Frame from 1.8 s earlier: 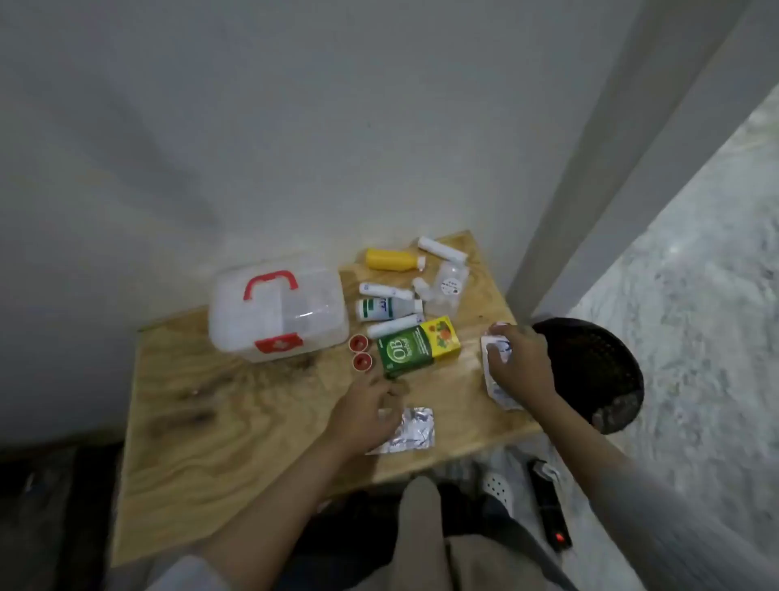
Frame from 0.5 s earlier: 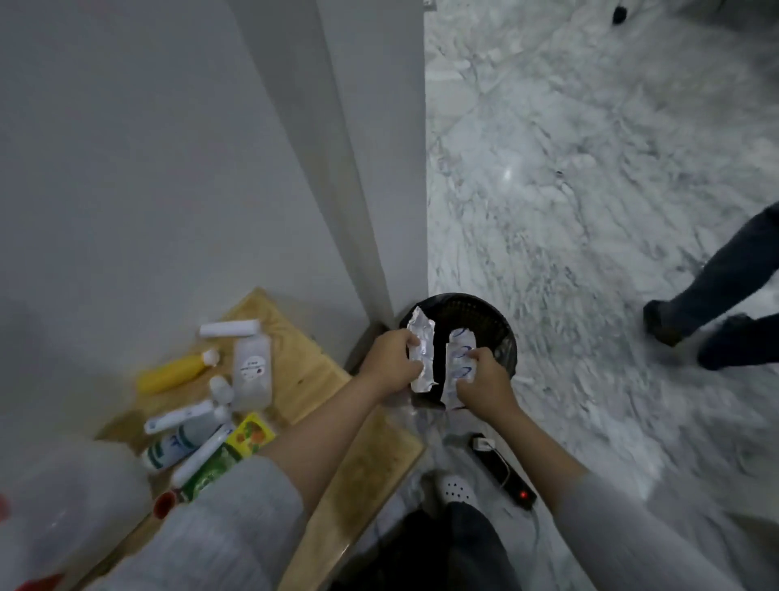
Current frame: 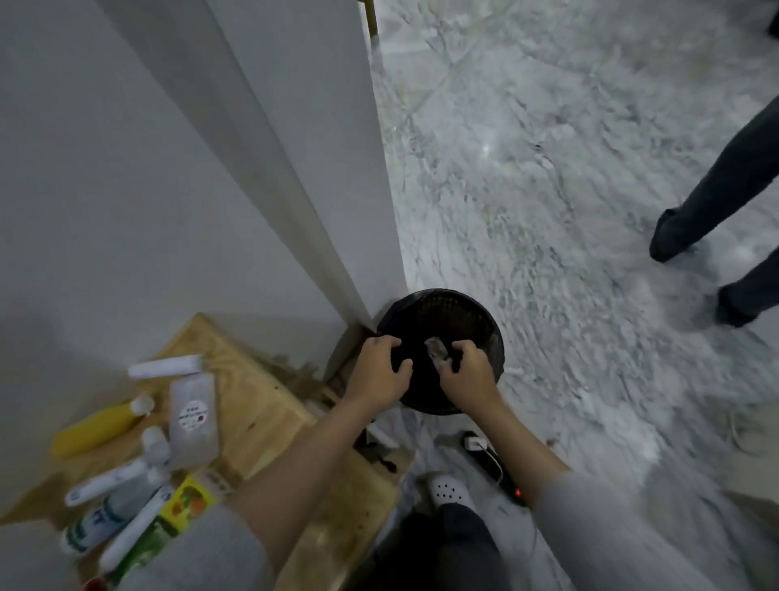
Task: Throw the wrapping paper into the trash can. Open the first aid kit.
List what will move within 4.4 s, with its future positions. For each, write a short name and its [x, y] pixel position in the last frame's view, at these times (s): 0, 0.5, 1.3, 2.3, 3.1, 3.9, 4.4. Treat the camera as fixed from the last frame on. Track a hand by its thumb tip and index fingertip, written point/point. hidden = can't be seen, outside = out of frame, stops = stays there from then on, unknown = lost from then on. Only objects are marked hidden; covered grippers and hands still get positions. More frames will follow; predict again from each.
white printed wrapper: [437, 353] [324, 467] hidden hidden hidden hidden hidden
first aid kit with clear lid and red handle: [34, 558] [34, 558] [8, 544] outside outside outside outside
left hand: [411, 356]/[398, 338] [146, 454]/[132, 411] outside outside outside outside outside
right hand: [442, 362]/[453, 346] [199, 401]/[201, 363] outside outside outside outside outside

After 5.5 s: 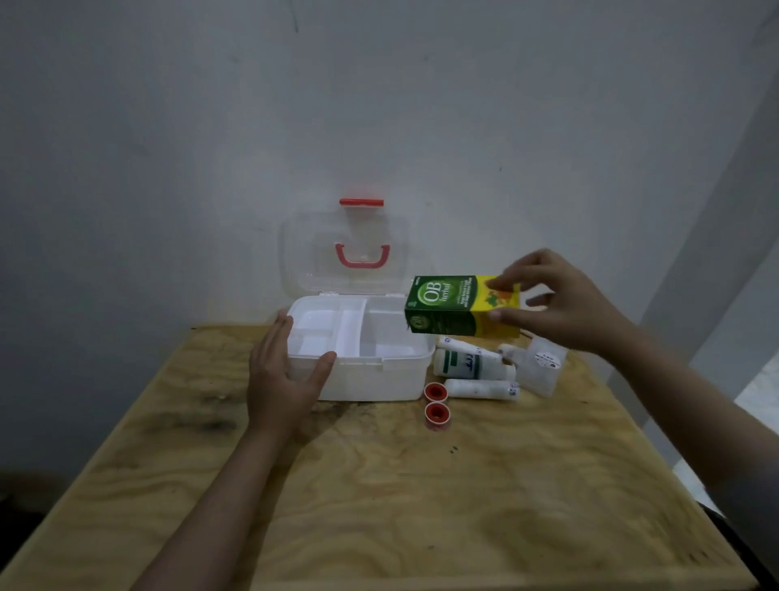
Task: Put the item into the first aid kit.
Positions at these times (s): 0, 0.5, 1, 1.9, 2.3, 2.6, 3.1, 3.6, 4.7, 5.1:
green and yellow medicine box: [463, 306] [385, 326] [369, 338] [375, 343] stops
clear bottle with round label: [542, 366] [542, 366] [542, 366] [542, 366] [534, 367] [554, 370] [493, 292] [389, 321] [374, 331] [374, 331]
right hand: [488, 312]/[488, 283] [396, 324]/[397, 303] [372, 350]/[380, 337] [435, 291]/[433, 284] [522, 358]/[531, 363] [535, 386]/[550, 370] [502, 310]/[503, 290] [399, 322]/[397, 306] [451, 312]/[453, 291] [512, 356]/[524, 360]

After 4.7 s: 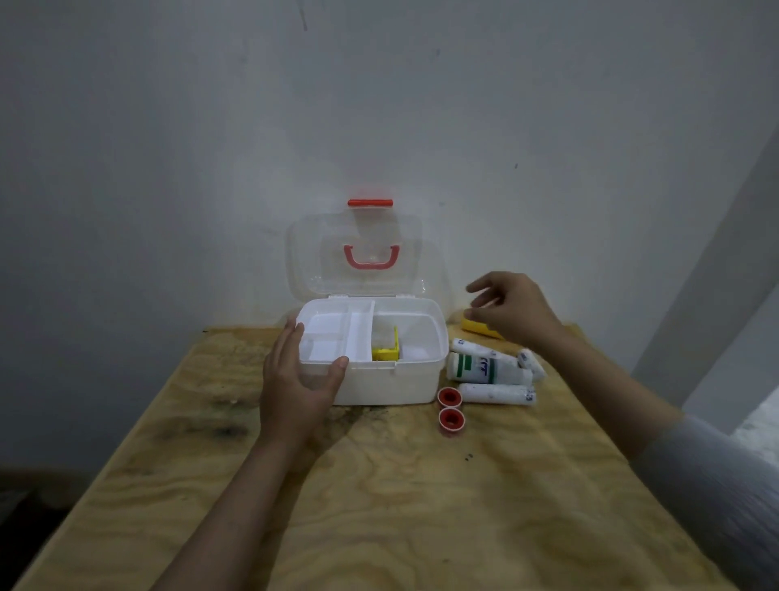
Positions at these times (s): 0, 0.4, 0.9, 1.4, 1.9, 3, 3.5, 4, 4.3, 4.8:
small white gauze roll: [532, 364] [528, 360] [533, 356] [420, 297] [324, 343] stops
long white bandage roll: [483, 351] [483, 351] [483, 351] [483, 351] [483, 351] [483, 351] [479, 347] [536, 351] [535, 348] [551, 351]
left hand: [342, 358]/[301, 320] [344, 358]/[299, 319] [342, 358]/[300, 320] [344, 356]/[295, 315] [346, 356]/[291, 312] [345, 356]/[312, 315] stops
right hand: [465, 315]/[466, 293] [528, 360]/[541, 364] [540, 366]/[540, 363] [430, 304]/[427, 294] [339, 338]/[328, 328] [526, 360]/[506, 355] [494, 359]/[490, 351] [551, 364]/[551, 355] [543, 367]/[546, 353] [560, 366]/[560, 349]

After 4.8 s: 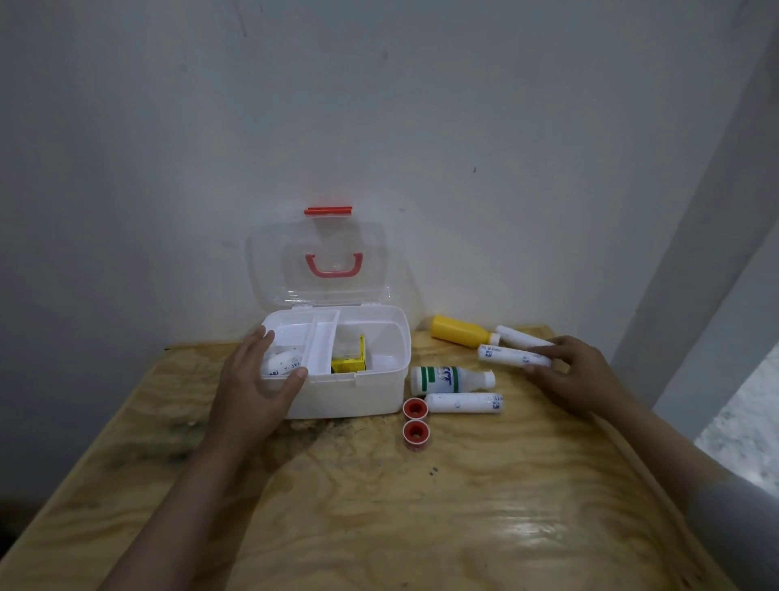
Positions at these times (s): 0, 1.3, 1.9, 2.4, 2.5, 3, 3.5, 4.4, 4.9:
long white bandage roll: [515, 356] [385, 346] [389, 339] [389, 339] [389, 339] [389, 339] hidden hidden hidden
long white bandage roll: [526, 340] [374, 344] [377, 336] [377, 336] [377, 336] [377, 336] hidden hidden hidden
white bottle with green label: [452, 379] [452, 379] [452, 379] [451, 376] [453, 370] [435, 322] [383, 342] [380, 348] [380, 348]
right hand: [528, 370]/[528, 352] [387, 342]/[372, 321] [446, 339]/[444, 325] [483, 380]/[476, 368] [485, 373]/[482, 364] [472, 318]/[467, 302] [386, 330]/[373, 317] [481, 344]/[483, 327] [497, 320]/[494, 312]

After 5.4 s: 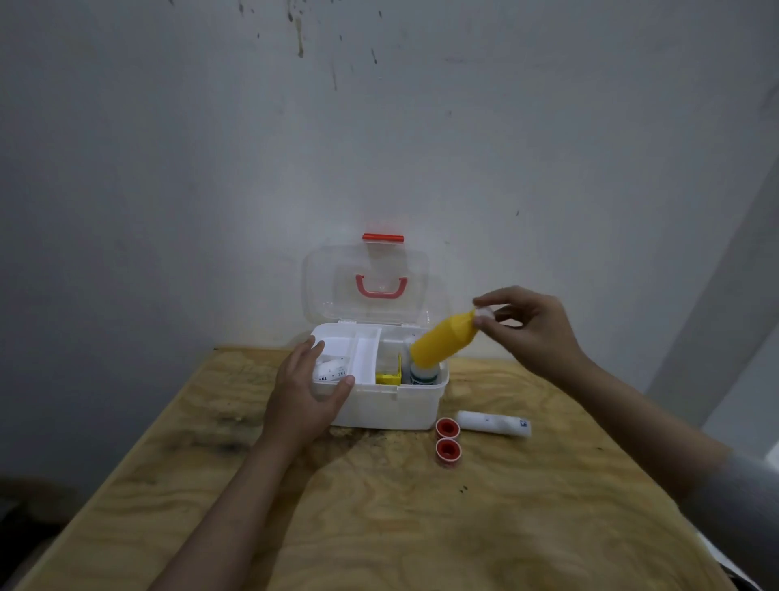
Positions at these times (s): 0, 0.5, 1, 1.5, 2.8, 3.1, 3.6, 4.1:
yellow bottle with white cap: [447, 338] [396, 376] stops
pair of red and white tape rolls: [448, 440] [448, 440] [448, 440] [444, 440] [325, 341] stops
left hand: [349, 377]/[322, 340] [350, 378]/[323, 340] [348, 376]/[323, 339] [349, 376]/[323, 339] [348, 375]/[305, 338] [344, 372]/[307, 336] stops
right hand: [476, 321]/[475, 303] [395, 368]/[388, 351] [446, 398]/[447, 395] [453, 448]/[446, 447] [316, 346]/[324, 344] [323, 338]/[327, 333] [501, 409]/[497, 394] [522, 429]/[517, 415]

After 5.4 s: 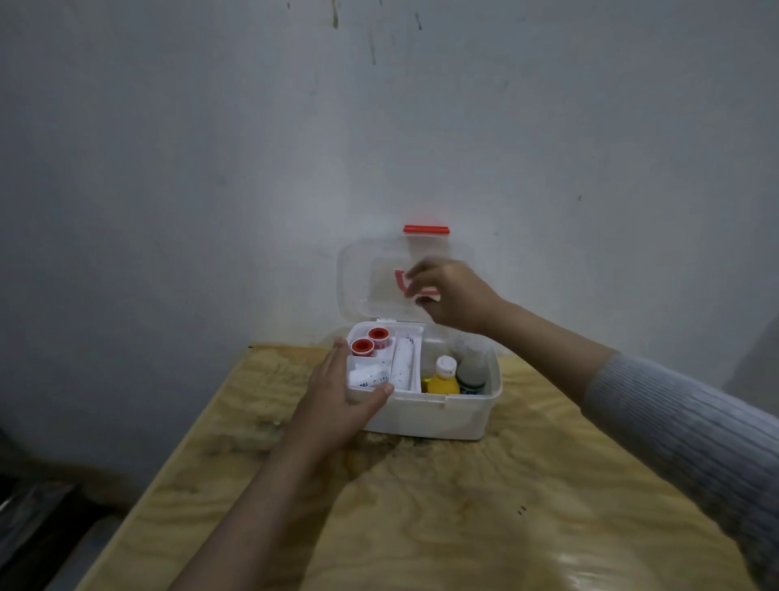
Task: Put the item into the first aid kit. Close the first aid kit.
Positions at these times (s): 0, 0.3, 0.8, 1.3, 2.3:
first aid kit with clear lid and red handle: [420, 334] [419, 332] [416, 364] [421, 380] [421, 361]
left hand: [393, 385]/[347, 333] [394, 383]/[348, 334] [392, 383]/[324, 322] [386, 372]/[384, 336] [392, 350]/[389, 319]
right hand: [420, 301]/[409, 295] [457, 248]/[460, 229] [442, 318]/[448, 295] [444, 358]/[447, 343] [434, 380]/[440, 333]

